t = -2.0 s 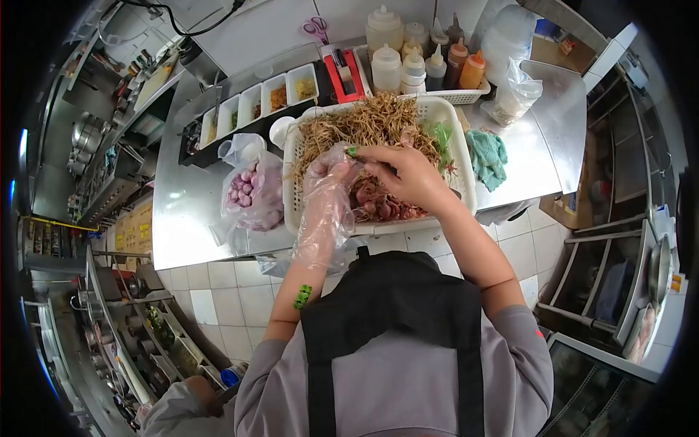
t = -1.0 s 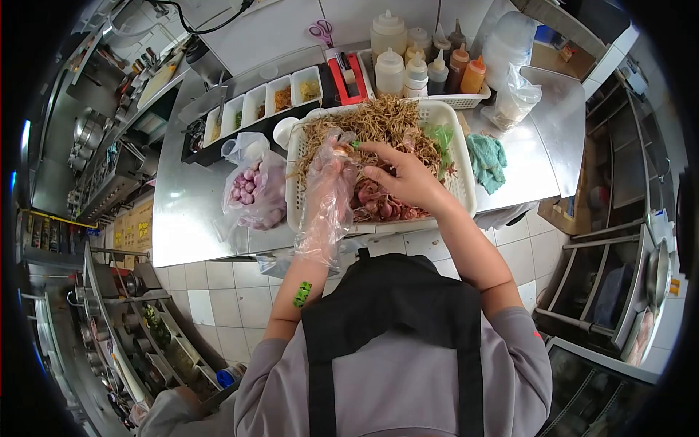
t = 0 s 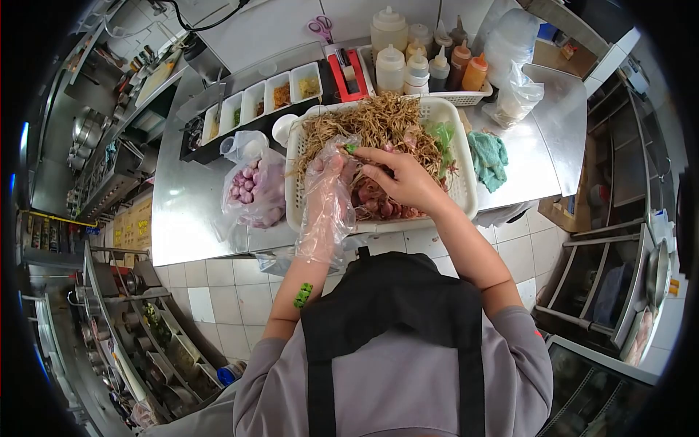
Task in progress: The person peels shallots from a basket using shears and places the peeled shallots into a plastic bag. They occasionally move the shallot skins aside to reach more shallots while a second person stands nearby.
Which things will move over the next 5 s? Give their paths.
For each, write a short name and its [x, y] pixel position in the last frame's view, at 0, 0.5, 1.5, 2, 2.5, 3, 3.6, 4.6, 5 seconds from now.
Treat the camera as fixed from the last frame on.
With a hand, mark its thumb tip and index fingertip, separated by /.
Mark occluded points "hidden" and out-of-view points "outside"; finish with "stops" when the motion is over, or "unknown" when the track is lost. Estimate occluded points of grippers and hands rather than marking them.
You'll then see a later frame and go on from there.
small knife with dark handle: [382, 166] [380, 164] [378, 165] [379, 166] [387, 161] [394, 165] [395, 166] [406, 154] [428, 161]
small pale shallot: [343, 154] [344, 155] [342, 155] [347, 154] [353, 157] [356, 156] [355, 155] [329, 154] [238, 180]
left hand: [336, 157]/[339, 149] [341, 156]/[340, 145] [340, 160]/[337, 145] [333, 158]/[335, 144] [348, 161]/[347, 147] [349, 163]/[344, 145] [349, 160]/[344, 142] [319, 163]/[322, 144] [233, 173]/[237, 172]

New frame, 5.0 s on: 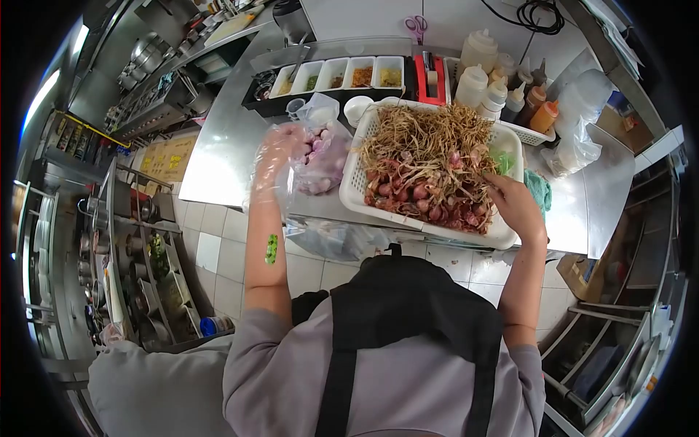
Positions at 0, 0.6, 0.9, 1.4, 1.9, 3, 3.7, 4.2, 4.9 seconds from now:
small knife with dark handle: [487, 181] [499, 192] [479, 196] [445, 196] hidden [457, 161] [453, 162] [446, 173] [435, 169]
small red-purple shallot: hidden hidden hidden [390, 178] [388, 179] [433, 154] [424, 151] [413, 149] [414, 162]
left hand: [301, 131]/[303, 132] [366, 160]/[363, 156] [405, 194]/[396, 178] [398, 186]/[394, 174] [395, 184]/[383, 177] [408, 149]/[424, 146] [405, 154]/[410, 140] [398, 152]/[408, 146] [417, 159]/[418, 146]
right hand: [491, 193]/[491, 176] [503, 198]/[499, 189] [488, 208]/[483, 193] [451, 211]/[446, 182] [414, 209]/[405, 183] [455, 169]/[456, 151] [452, 164]/[461, 145] [431, 175]/[429, 151] [429, 175]/[430, 157]

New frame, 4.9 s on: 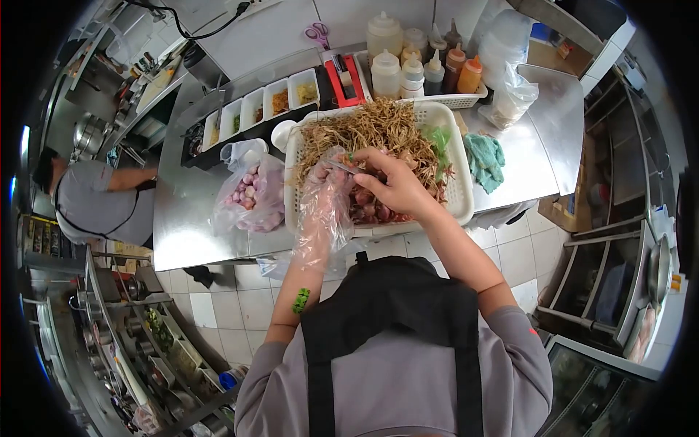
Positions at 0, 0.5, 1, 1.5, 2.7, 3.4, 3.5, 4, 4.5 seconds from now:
small knife with dark handle: [363, 173] [354, 167] [369, 166] [385, 167] [385, 182] [380, 179] [376, 180] [372, 159] [377, 158]
small red-purple shallot: [340, 174] [342, 175] [350, 171] [356, 164] [358, 182] [354, 180] [353, 181] [357, 164] [355, 157]
left hand: [341, 170]/[340, 156] [344, 172]/[347, 161] [355, 168]/[353, 155] [351, 168]/[350, 152] [372, 192]/[367, 171] [372, 187]/[370, 165] [372, 186]/[371, 167] [359, 168]/[357, 152] [351, 164]/[349, 147]
right hand: [357, 181]/[354, 163] [354, 172]/[361, 162] [360, 168]/[373, 166] [377, 172]/[372, 147] [383, 191]/[371, 173] [373, 190]/[366, 172] [373, 188]/[368, 170] [371, 167]/[368, 164] [367, 160]/[368, 149]

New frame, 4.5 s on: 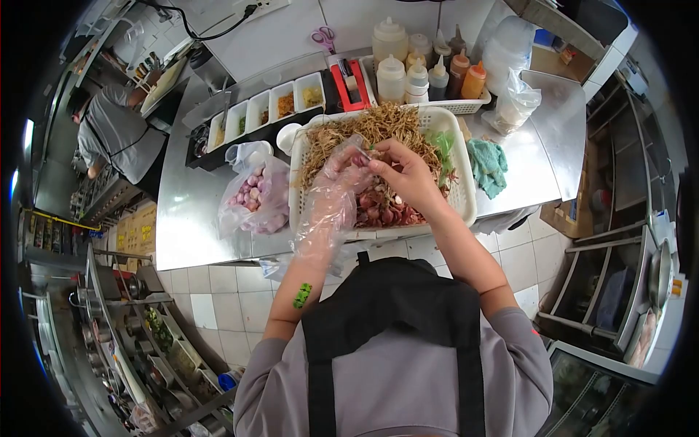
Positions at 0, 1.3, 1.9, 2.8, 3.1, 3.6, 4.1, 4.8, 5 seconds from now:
small knife with dark handle: [382, 162] [388, 179] [384, 177] [382, 166] [390, 175] [389, 181] [389, 182] [391, 179] [392, 177]
small red-purple shallot: [360, 161] [355, 171] [354, 169] [356, 173] [358, 167] [356, 174] [360, 182] [356, 176] [358, 173]
left hand: [356, 167]/[355, 150] [351, 169]/[346, 160] [352, 170]/[347, 159] [354, 176]/[351, 162] [351, 172]/[346, 158] [358, 182]/[353, 156] [369, 197]/[368, 164] [367, 184]/[351, 143] [370, 184]/[356, 144]
right hand: [372, 163]/[373, 152] [372, 181]/[367, 163] [378, 184]/[372, 163] [376, 167]/[373, 164] [377, 185]/[371, 159] [380, 191]/[370, 169] [379, 191]/[372, 176] [382, 187]/[373, 171] [379, 179]/[372, 164]

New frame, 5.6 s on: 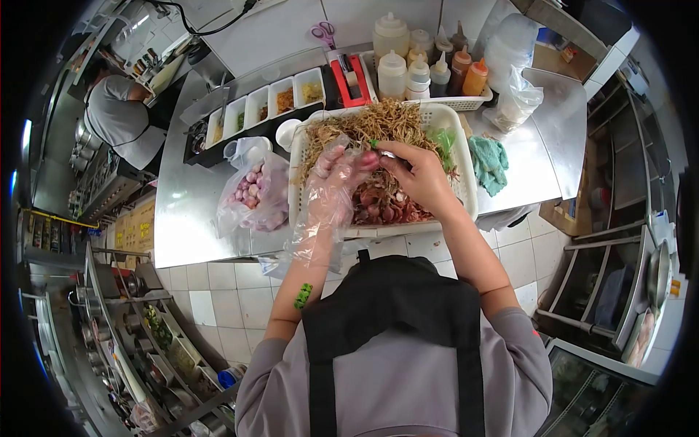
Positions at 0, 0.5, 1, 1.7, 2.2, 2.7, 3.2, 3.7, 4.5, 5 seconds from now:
small knife with dark handle: [399, 162] [398, 159] [399, 172] [408, 162] [423, 152] [412, 170] [404, 171] [406, 169] [400, 173] [398, 168]
left hand: [350, 163]/[345, 151] [356, 164]/[357, 151] [347, 164]/[362, 154] [363, 164]/[364, 151] [357, 167]/[369, 147] [357, 167]/[360, 149] [362, 169]/[366, 150] [348, 169]/[353, 148] [357, 168]/[357, 153] [356, 166]/[355, 146]
right hand: [386, 163]/[382, 146] [383, 157]/[380, 141] [387, 178]/[379, 154] [392, 166]/[387, 149] [406, 155]/[404, 140] [400, 176]/[399, 148] [389, 175]/[383, 157] [395, 172]/[395, 147] [387, 179]/[374, 162] [383, 170]/[375, 155]

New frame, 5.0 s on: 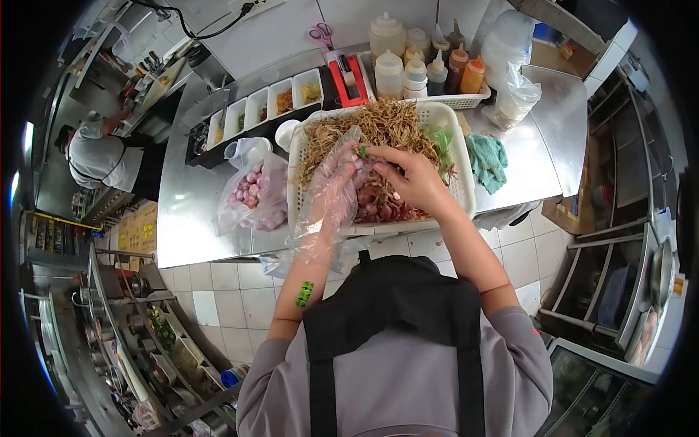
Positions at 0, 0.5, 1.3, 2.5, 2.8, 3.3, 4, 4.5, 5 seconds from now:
small knife with dark handle: [393, 166] [394, 166] [389, 164] [389, 173] [395, 176] [400, 179] [404, 180] [407, 172] [408, 155]
left hand: [351, 164]/[351, 145] [347, 163]/[351, 150] [343, 165]/[346, 149] [348, 168]/[337, 144] [359, 175]/[354, 149] [359, 167]/[350, 141] [368, 176]/[363, 161] [363, 177]/[350, 169] [346, 167]/[342, 154]
right hand: [379, 168]/[370, 154] [380, 169]/[372, 152] [370, 167]/[363, 153] [382, 181]/[371, 159] [383, 177]/[372, 161] [393, 183]/[373, 165] [367, 175]/[369, 172] [372, 169]/[376, 159] [386, 160]/[393, 147]

